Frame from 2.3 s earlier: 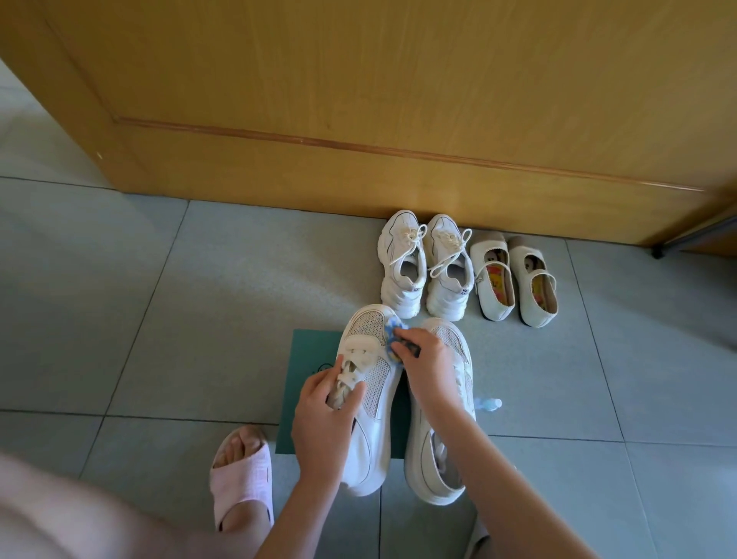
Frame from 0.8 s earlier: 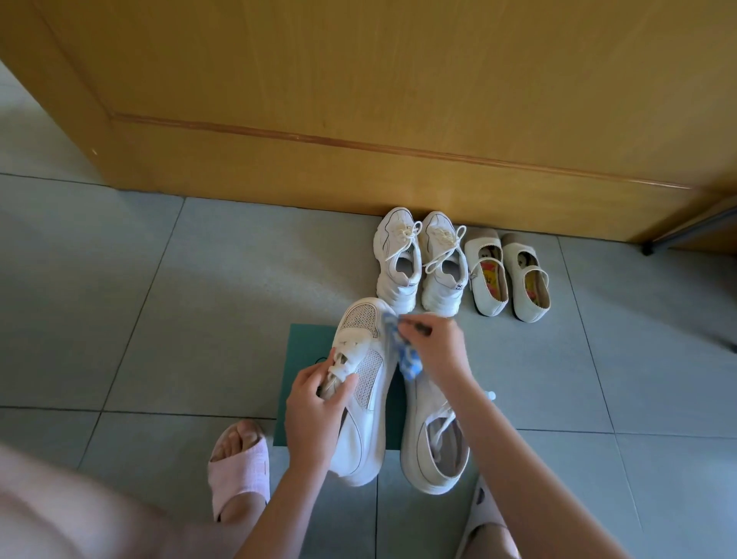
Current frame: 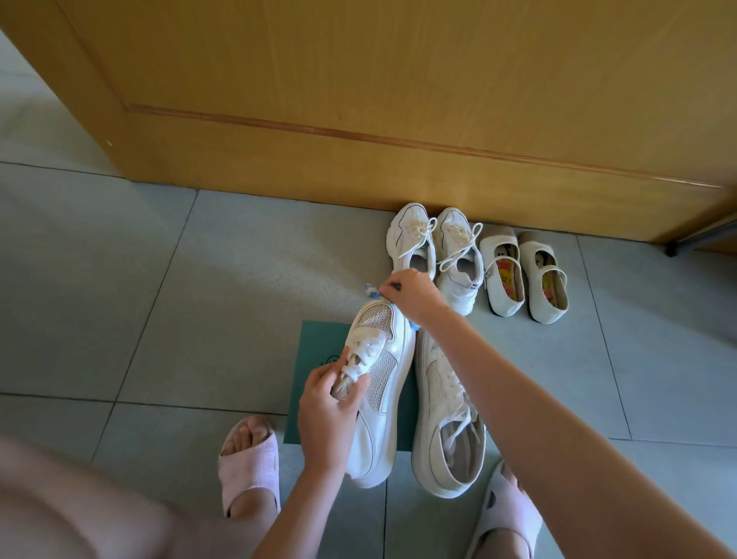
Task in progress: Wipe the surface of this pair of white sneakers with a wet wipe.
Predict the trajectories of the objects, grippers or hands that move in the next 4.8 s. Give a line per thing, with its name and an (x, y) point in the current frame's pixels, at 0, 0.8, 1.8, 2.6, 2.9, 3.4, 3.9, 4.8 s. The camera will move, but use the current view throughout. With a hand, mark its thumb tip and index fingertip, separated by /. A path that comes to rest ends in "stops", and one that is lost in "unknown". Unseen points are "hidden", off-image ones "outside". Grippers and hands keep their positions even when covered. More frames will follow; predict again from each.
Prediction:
blue patterned wipe cloth: (382, 293) (403, 299) (399, 324) (373, 281) (372, 290) (395, 299) (401, 311) (389, 302)
right hand: (387, 288)/(389, 299) (404, 282)/(398, 275) (402, 319)/(395, 315) (379, 286)/(379, 280) (372, 291)/(379, 304) (396, 298)/(392, 290) (391, 313)/(397, 305) (381, 301)/(375, 291)

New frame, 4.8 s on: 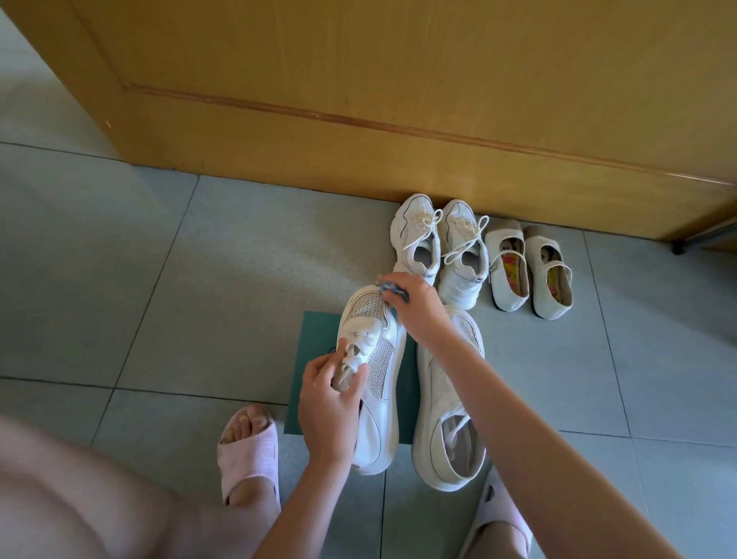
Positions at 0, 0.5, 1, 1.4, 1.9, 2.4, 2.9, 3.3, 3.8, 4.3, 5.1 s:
blue patterned wipe cloth: (393, 294) (399, 347) (401, 326) (393, 403) (389, 410) (407, 474) (357, 326) (333, 283) (374, 285) (350, 315) (382, 286)
left hand: (364, 364)/(347, 354) (367, 366)/(346, 348) (365, 361)/(345, 348) (366, 365)/(349, 354) (372, 363)/(355, 348) (384, 365)/(362, 340) (345, 296)/(368, 298) (336, 271)/(333, 268) (378, 285)/(378, 281) (358, 320)/(358, 311) (385, 286)/(386, 280)
right hand: (385, 292)/(379, 283) (390, 353)/(390, 336) (392, 327)/(395, 312) (385, 397)/(390, 378) (378, 405)/(383, 390) (398, 443)/(398, 446) (357, 298)/(355, 293) (349, 343)/(400, 303) (361, 343)/(405, 301) stops

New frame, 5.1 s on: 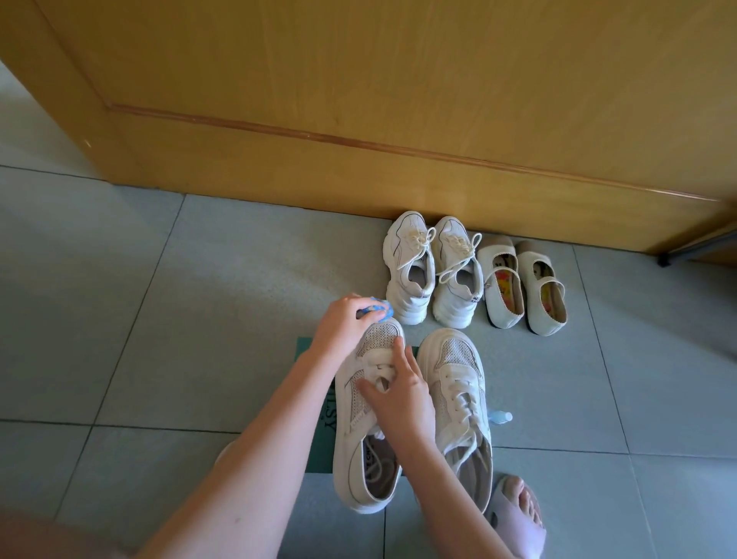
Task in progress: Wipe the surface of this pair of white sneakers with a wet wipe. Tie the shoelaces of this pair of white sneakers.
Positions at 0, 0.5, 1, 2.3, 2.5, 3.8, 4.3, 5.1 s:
blue patterned wipe cloth: (378, 310) (348, 345) (386, 298) (350, 362) (344, 384) outside (297, 513) (334, 512)
white mesh sneaker: (368, 410) (367, 414) (368, 414) (370, 420) (369, 422) (370, 429) (378, 437) (378, 442)
left hand: (381, 310)/(382, 303) (357, 348)/(360, 336) (390, 300)/(393, 290) (351, 361)/(351, 347) (347, 377)/(346, 362) (363, 501)/(362, 502) (310, 436)/(311, 429) (364, 436)/(375, 425)
right hand: (360, 375)/(402, 327) (362, 375)/(401, 327) (362, 378)/(407, 343) (367, 377)/(408, 341) (365, 377)/(405, 343) (372, 381)/(404, 354) (376, 402)/(402, 378) (385, 434)/(395, 428)

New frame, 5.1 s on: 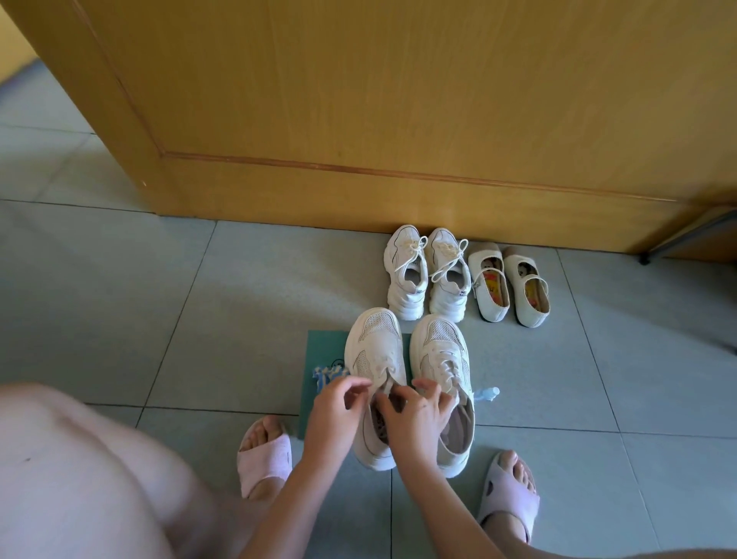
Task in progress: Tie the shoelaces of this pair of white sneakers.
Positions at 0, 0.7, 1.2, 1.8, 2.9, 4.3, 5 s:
left hand: (365, 391)/(374, 382) (399, 390)/(389, 383) (378, 377)/(376, 374) (380, 325)/(392, 311) (395, 369)/(380, 368) (408, 365)/(403, 361) (398, 350)/(394, 348)
right hand: (382, 389)/(392, 388) (427, 331)/(421, 349) (425, 344)/(428, 348) (395, 348)/(392, 352) (398, 350)/(401, 360) (395, 331)/(395, 332) (391, 378)/(392, 379)

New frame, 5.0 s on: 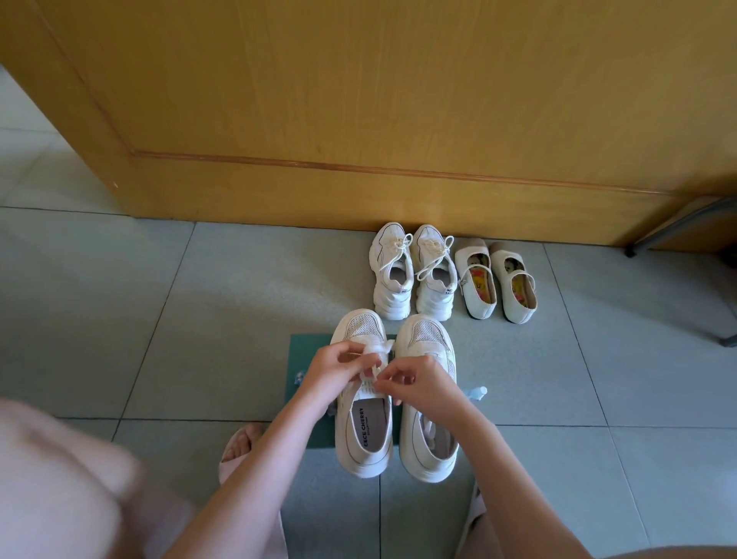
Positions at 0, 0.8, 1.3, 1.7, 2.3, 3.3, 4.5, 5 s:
left hand: (380, 354)/(376, 351) (373, 361)/(372, 351) (374, 365)/(369, 358) (368, 368)/(366, 357) (341, 359)/(352, 365) (361, 378)/(355, 374) (357, 343)/(374, 353) (390, 357)/(391, 361)
right hand: (373, 383)/(374, 385) (373, 363)/(364, 357) (382, 362)/(376, 358) (439, 343)/(421, 334) (404, 363)/(402, 364) (384, 375)/(387, 378) (374, 353)/(378, 357) (365, 349)/(368, 347)

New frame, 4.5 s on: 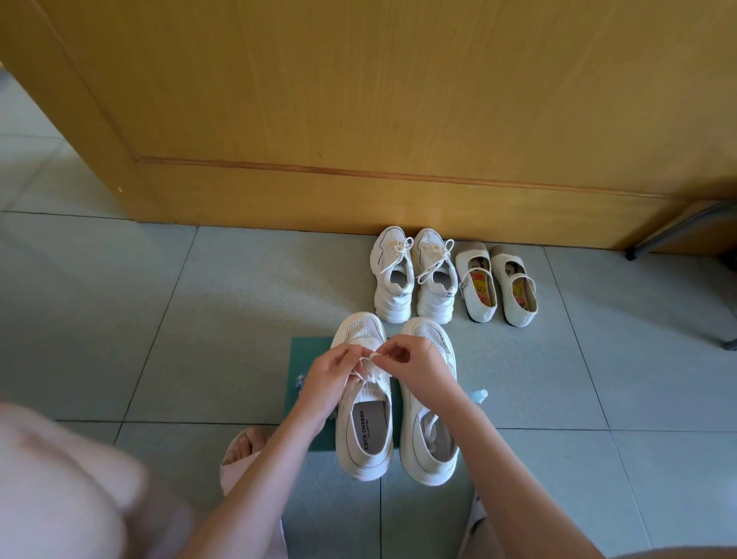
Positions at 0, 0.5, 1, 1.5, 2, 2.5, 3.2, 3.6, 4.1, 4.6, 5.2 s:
left hand: (357, 346)/(374, 356) (390, 359)/(392, 363) (374, 351)/(381, 373) (368, 354)/(379, 352) (373, 369)/(370, 365) (368, 371)/(367, 362) (356, 365)/(352, 366) (336, 367)/(344, 374) (346, 378)/(346, 374) (332, 374)/(334, 370) (337, 342)/(330, 345)
right hand: (374, 355)/(378, 359) (365, 351)/(369, 349) (378, 353)/(378, 353) (376, 363)/(376, 370) (367, 370)/(362, 370) (380, 366)/(371, 355) (391, 368)/(388, 372) (410, 378)/(403, 384) (390, 376)/(389, 379) (403, 373)/(401, 379) (440, 363)/(441, 364)

